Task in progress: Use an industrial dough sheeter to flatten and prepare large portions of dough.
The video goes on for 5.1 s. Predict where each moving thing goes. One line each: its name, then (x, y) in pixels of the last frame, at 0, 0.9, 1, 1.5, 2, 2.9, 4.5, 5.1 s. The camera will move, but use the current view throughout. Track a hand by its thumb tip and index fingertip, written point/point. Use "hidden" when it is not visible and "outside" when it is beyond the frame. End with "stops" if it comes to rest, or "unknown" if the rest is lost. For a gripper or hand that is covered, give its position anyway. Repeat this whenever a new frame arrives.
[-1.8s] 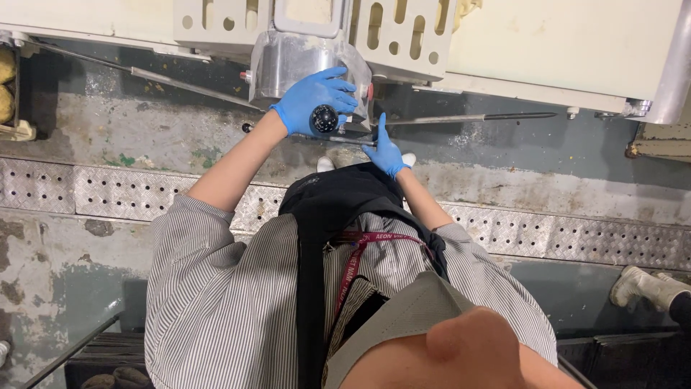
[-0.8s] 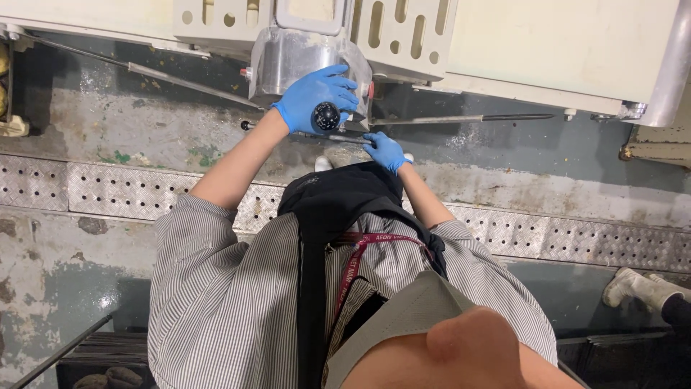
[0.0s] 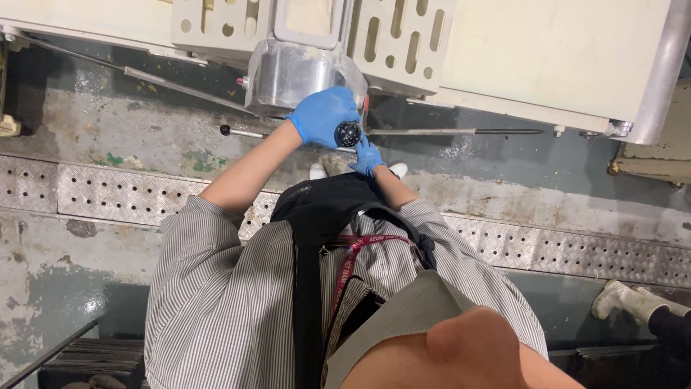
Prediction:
pale yellow dough sheet: (461, 14) (461, 14) (461, 14) (461, 14) (486, 31) (530, 61) (520, 3) (178, 9)
thickness lever with large black ball knob: (348, 134) (347, 131) (347, 130) (350, 135) (352, 138) (353, 135) (363, 136) (360, 131)
left hand: (348, 137)/(345, 128) (350, 140)/(355, 128) (350, 139)/(353, 128) (350, 140)/(356, 132) (346, 144)/(354, 130) (351, 142)/(358, 133) (361, 139)/(355, 130) (349, 136)/(350, 130)
right hand: (348, 166)/(353, 136) (348, 166)/(354, 136) (348, 165)/(354, 135) (384, 78)/(385, 65) unknown

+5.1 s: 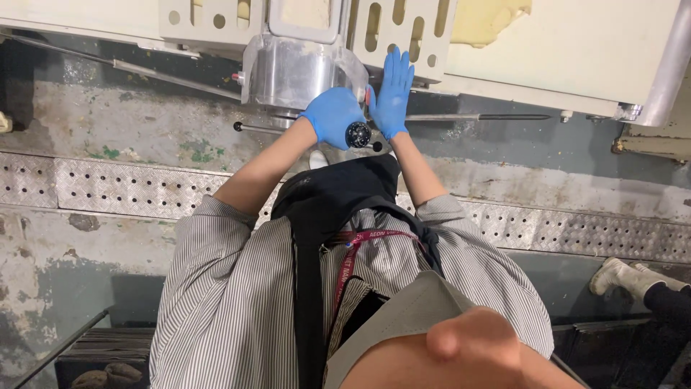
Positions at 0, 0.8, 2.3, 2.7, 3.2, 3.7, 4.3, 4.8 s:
pale yellow dough sheet: (486, 18) (486, 18) (486, 18) (486, 18) (486, 18) (486, 18) (486, 18) (407, 17)
thickness lever with large black ball knob: (358, 135) (367, 121) (363, 127) (193, 135) stops
metal direction bar with two small black knobs: (297, 135) (305, 132) (296, 133) (322, 146) stops
left hand: (347, 137)/(347, 131) (364, 128)/(354, 120) (359, 133)/(353, 124) (382, 138)/(395, 87) (418, 81)/(432, 39) (387, 51)/(354, 31) (388, 57)/(363, 36) (429, 63)/(426, 50)
right hand: (369, 84)/(391, 51) (363, 137)/(369, 135) (357, 152)/(363, 130) (416, 129)/(417, 123) (533, 75)/(534, 79) (500, 61)/(538, 29) (508, 40)/(536, 11) outside

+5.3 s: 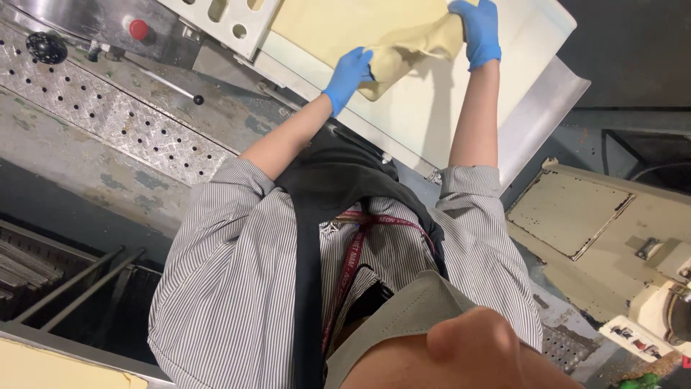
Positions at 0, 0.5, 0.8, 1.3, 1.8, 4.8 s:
pale yellow dough sheet: (373, 32) (412, 41) (431, 45) (482, 62) (476, 85) hidden
metal direction bar with two small black knobs: (119, 55) (119, 55) (135, 53) (159, 81) stops
left hand: (370, 52)/(373, 57) (232, 21)/(205, 10) (190, 80)/(190, 91) (265, 87)/(259, 79) (358, 6)/(353, 10) unknown

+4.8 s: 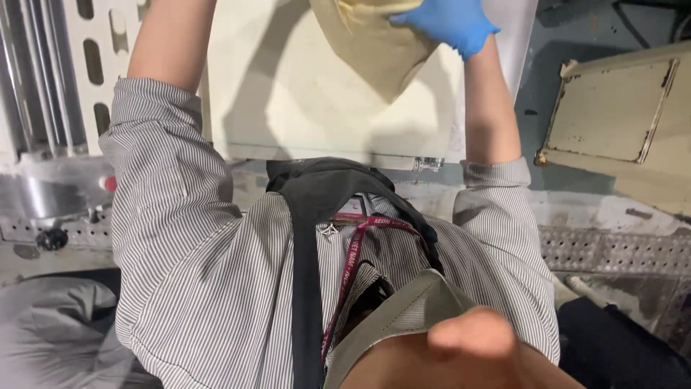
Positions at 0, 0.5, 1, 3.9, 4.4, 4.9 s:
pale yellow dough sheet: hidden (326, 41) (329, 42) (363, 65) (376, 66) (389, 66)
thickness lever with large black ball knob: (52, 239) (52, 239) (52, 239) (19, 181) (84, 190) (104, 192)

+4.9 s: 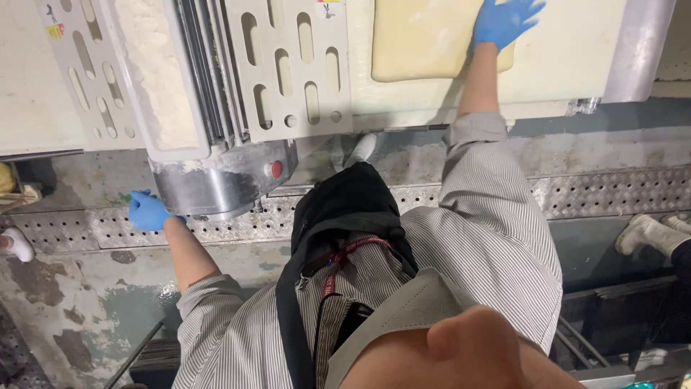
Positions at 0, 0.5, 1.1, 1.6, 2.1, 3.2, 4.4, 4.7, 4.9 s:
thickness lever with large black ball knob: (145, 210) (184, 179) (184, 179) (165, 180) (147, 179) (2, 253) outside (18, 297) (113, 224)
metal direction bar with two small black knobs: hidden (280, 169) (306, 142) (305, 147) (305, 147) (285, 138) (284, 135) (289, 143) (287, 144)
left hand: (133, 190)/(151, 192) (226, 170)/(220, 166) (259, 141)/(256, 125) (205, 106)/(222, 120) (202, 106)/(218, 118) (169, 98)/(184, 115) (167, 96)/(179, 119) (217, 112)/(236, 117) (229, 147)/(251, 102)

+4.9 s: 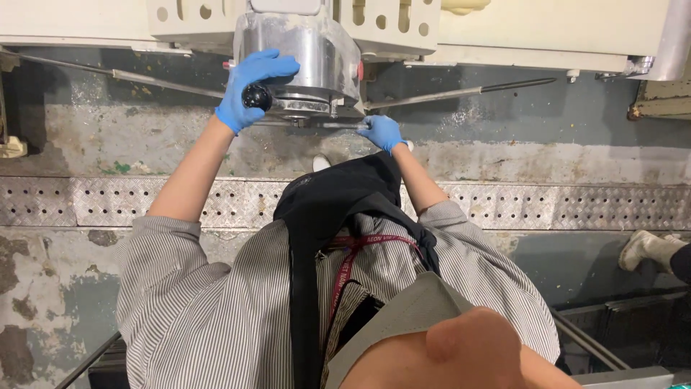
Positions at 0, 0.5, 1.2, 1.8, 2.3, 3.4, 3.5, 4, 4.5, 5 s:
thickness lever with large black ball knob: (256, 97) (264, 102) (262, 98) (270, 96) (270, 97) (272, 95) (283, 97) (288, 101) (287, 96) (287, 95)
left hand: (268, 108)/(289, 67) (300, 95)/(319, 76) (292, 90)/(317, 74) (286, 87)/(323, 68) (289, 91)/(326, 71) (301, 93)/(328, 73) (305, 94)/(329, 78) (314, 98)/(335, 83) (312, 95)/(334, 80) (324, 103)/(336, 87)
right hand: (356, 129)/(365, 126) (361, 131)/(366, 124) (359, 129)/(364, 125) (351, 146)/(359, 112) (350, 146)/(356, 112) (353, 142)/(359, 119) (353, 135)/(363, 126) (355, 132)/(363, 128) stops

